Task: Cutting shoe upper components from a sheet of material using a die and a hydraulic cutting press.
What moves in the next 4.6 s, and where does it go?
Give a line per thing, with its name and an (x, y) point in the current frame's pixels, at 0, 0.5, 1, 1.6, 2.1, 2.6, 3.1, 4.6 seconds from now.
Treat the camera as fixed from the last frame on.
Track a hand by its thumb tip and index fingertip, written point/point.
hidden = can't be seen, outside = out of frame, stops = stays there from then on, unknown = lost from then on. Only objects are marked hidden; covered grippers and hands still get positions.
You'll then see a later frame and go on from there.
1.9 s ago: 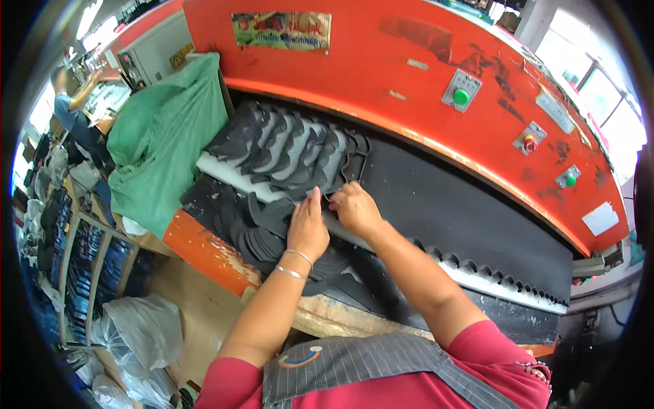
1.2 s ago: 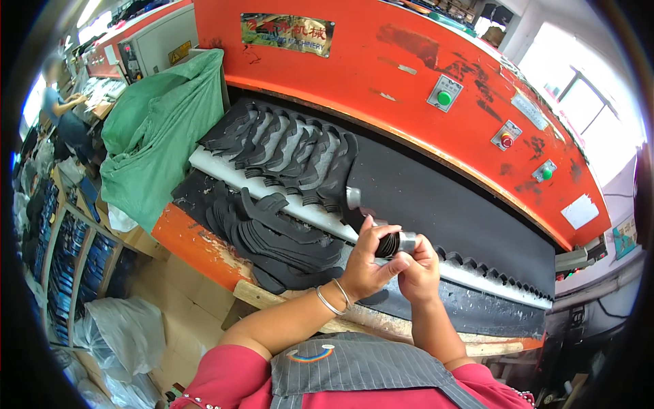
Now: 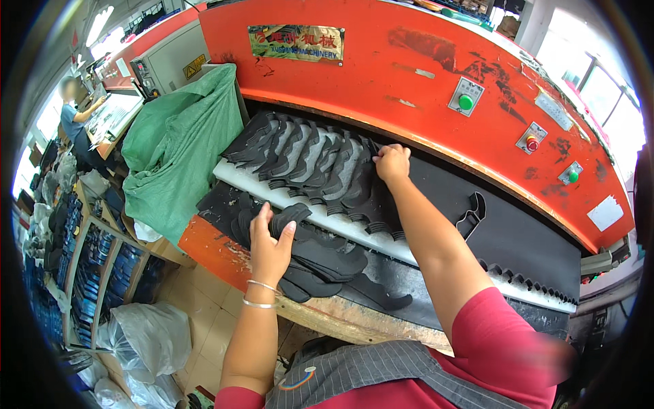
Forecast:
curved metal cutting die: (471, 217) (471, 217) (471, 217) (471, 217) (456, 209) (374, 171) (380, 158) hidden
sliding press table with wooden edge: (368, 307) (368, 307) (368, 307) (368, 307) (368, 307) (368, 307) (368, 307) (411, 280)
stack of curved black pieces: (325, 258) (333, 257) (341, 257) (341, 257) (341, 257) (341, 257) (341, 257) hidden
black scrap strip: (376, 184) (346, 221) (306, 215) hidden hidden hidden hidden hidden
left hand: (289, 224)/(269, 208) (338, 263)/(341, 235) (269, 209)/(288, 231) (348, 248)/(341, 221) (362, 212)/(361, 201) (362, 213)/(362, 205) (357, 210)/(359, 203) (391, 295)/(378, 295)
right hand: (376, 157)/(386, 150) (334, 264)/(334, 255) (329, 235)/(326, 192) (411, 252)/(442, 225) (430, 241)/(447, 222) (369, 219)/(384, 194) (364, 214)/(379, 190) (407, 323)/(420, 303)

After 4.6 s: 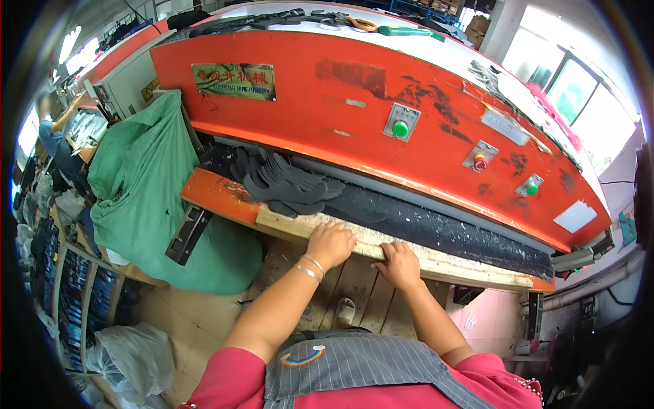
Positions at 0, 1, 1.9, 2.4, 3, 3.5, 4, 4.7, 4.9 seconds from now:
curved metal cutting die: hidden (345, 152) (380, 198) (370, 154) (364, 155) (362, 162) hidden hidden hidden
sliding press table with wooden edge: (373, 227) (374, 262) (374, 262) (374, 262) (374, 262) (374, 262) (374, 262) (388, 224) (386, 222)
stack of curved black pieces: hidden hidden (348, 202) (333, 238) stops
left hand: (356, 238)/(347, 240) (325, 190)/(319, 167) (321, 181)/(330, 180) (331, 181)/(325, 161) (345, 184)/(344, 178) (344, 183)/(342, 174) (411, 114)/(401, 118) (360, 223)/(352, 226) (361, 223)/(351, 228)
right hand: (375, 266)/(384, 247) (336, 185)/(337, 182) (428, 201)/(420, 199) (359, 185)/(362, 179) (350, 191)/(367, 161) (354, 190)/(373, 154) (535, 146)/(550, 151) (389, 255)/(395, 237) (390, 255)/(396, 238)

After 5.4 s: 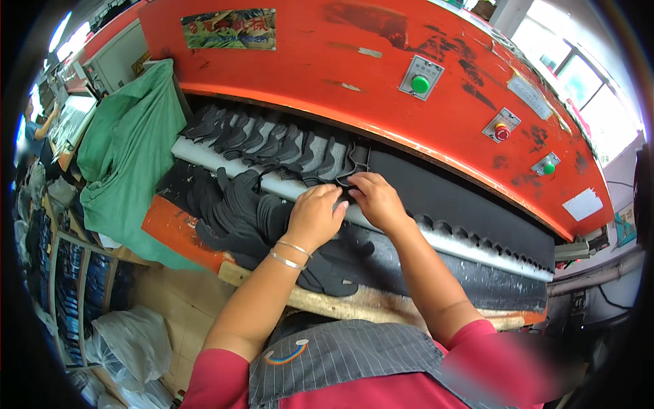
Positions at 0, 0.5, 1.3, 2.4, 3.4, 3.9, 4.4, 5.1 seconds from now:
curved metal cutting die: (356, 162) (392, 136) (433, 202) (420, 180) (420, 180) (420, 180) (420, 180) (379, 153)
stack of curved black pieces: hidden (395, 141) (324, 242) (331, 246) stops
black scrap strip: hidden (348, 165) (348, 165) (326, 174) (308, 152) stops
left hand: (346, 205)/(339, 192) (348, 212)/(337, 182) (273, 191)/(280, 210) (330, 197)/(330, 177) (354, 183)/(351, 164) (355, 184)/(355, 158) (360, 191)/(355, 172) (356, 191)/(356, 183)
right hand: (353, 192)/(352, 182) (414, 160)/(417, 152) (446, 234)/(451, 228) (322, 287)/(314, 282) (441, 206)/(455, 190) (467, 204)/(479, 200) (414, 223)/(435, 192) (362, 201)/(381, 162)

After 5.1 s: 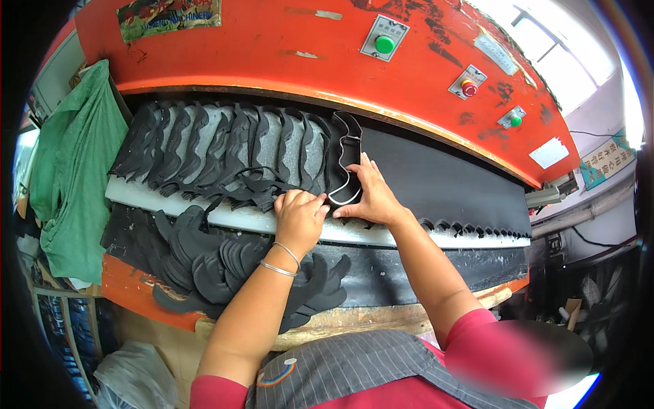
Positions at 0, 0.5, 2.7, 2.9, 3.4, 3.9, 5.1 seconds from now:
curved metal cutting die: (346, 158) (344, 162) hidden hidden hidden hidden (377, 138)
sliding press table with wooden edge: (363, 297) (363, 297) (363, 297) (363, 297) (363, 297) (342, 235) (363, 292)
left hand: (327, 209)/(324, 198) (325, 207)/(323, 196) (300, 384)/(295, 382) outside outside (322, 346)/(300, 349) (310, 235)/(306, 206)

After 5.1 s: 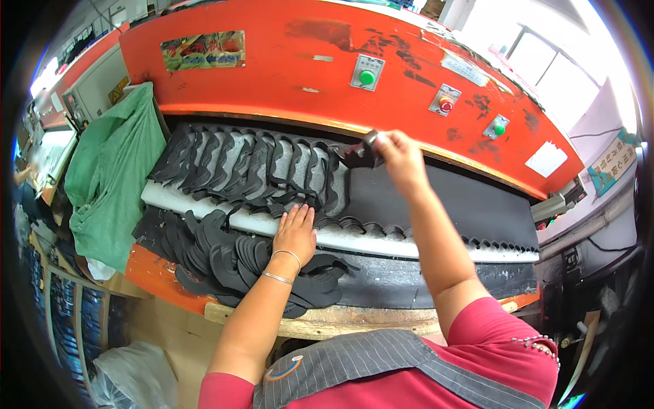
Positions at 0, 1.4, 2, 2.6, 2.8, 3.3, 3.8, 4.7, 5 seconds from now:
curved metal cutting die: (363, 151) (392, 190) (391, 170) (391, 170) (391, 170) (391, 170) (377, 181) (383, 203) (383, 203)
layered black material sheet: (378, 199) (378, 199) (378, 199) (413, 191) (417, 185) (434, 196) (284, 323) stops
stack of curved black pieces: (361, 155) (357, 273) stops
left hand: (313, 233)/(310, 209) (350, 233)/(334, 203) (336, 210)/(334, 190) (340, 174)/(323, 178) (343, 170)/(321, 174) (359, 200)/(343, 193) (360, 228)/(357, 212) (356, 223)/(355, 202) (376, 157)/(374, 154)
right hand: (376, 136)/(373, 145) (391, 226)/(392, 219) (463, 216)/(468, 206) (508, 214)/(505, 220) (507, 217)/(510, 228) (494, 208)/(501, 215) (366, 227)/(377, 187) (381, 229)/(403, 191) (551, 182)/(557, 168)

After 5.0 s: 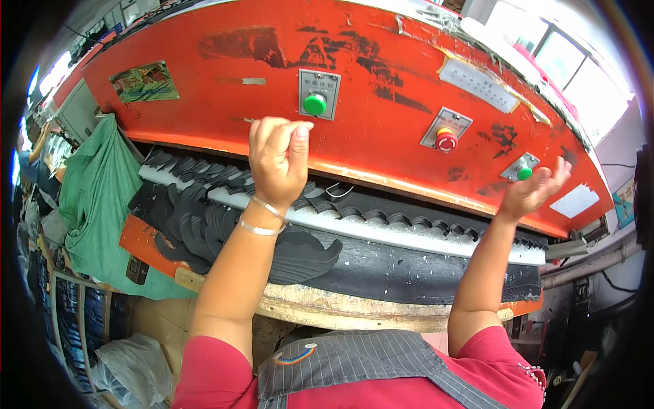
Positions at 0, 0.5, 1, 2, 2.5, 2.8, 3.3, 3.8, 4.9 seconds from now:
curved metal cutting die: (339, 189) hidden hidden (420, 128) (430, 204) (444, 220) (426, 249) (410, 282) hidden
sliding press table with wooden edge: (353, 291) (353, 291) (360, 269) (245, 330) (245, 330) (245, 330) (245, 330) (245, 330) hidden
stack of curved black pieces: hidden hidden hidden hidden hidden (329, 238) (177, 286) hidden hidden
left hand: (303, 130)/(306, 127) (342, 265)/(332, 270) (345, 297)/(337, 297) (377, 220)/(366, 181) (437, 233)/(413, 191) (331, 234)/(361, 248) (138, 290)/(145, 289) (275, 290)/(227, 275) outside
right hand: (542, 170)/(554, 156) (420, 257)/(429, 233) (365, 317)/(367, 296) (412, 131)/(413, 111) (441, 211)/(430, 201) (465, 227)/(447, 222) (429, 288)/(428, 279) (342, 213)/(349, 196) (340, 300)/(354, 295)

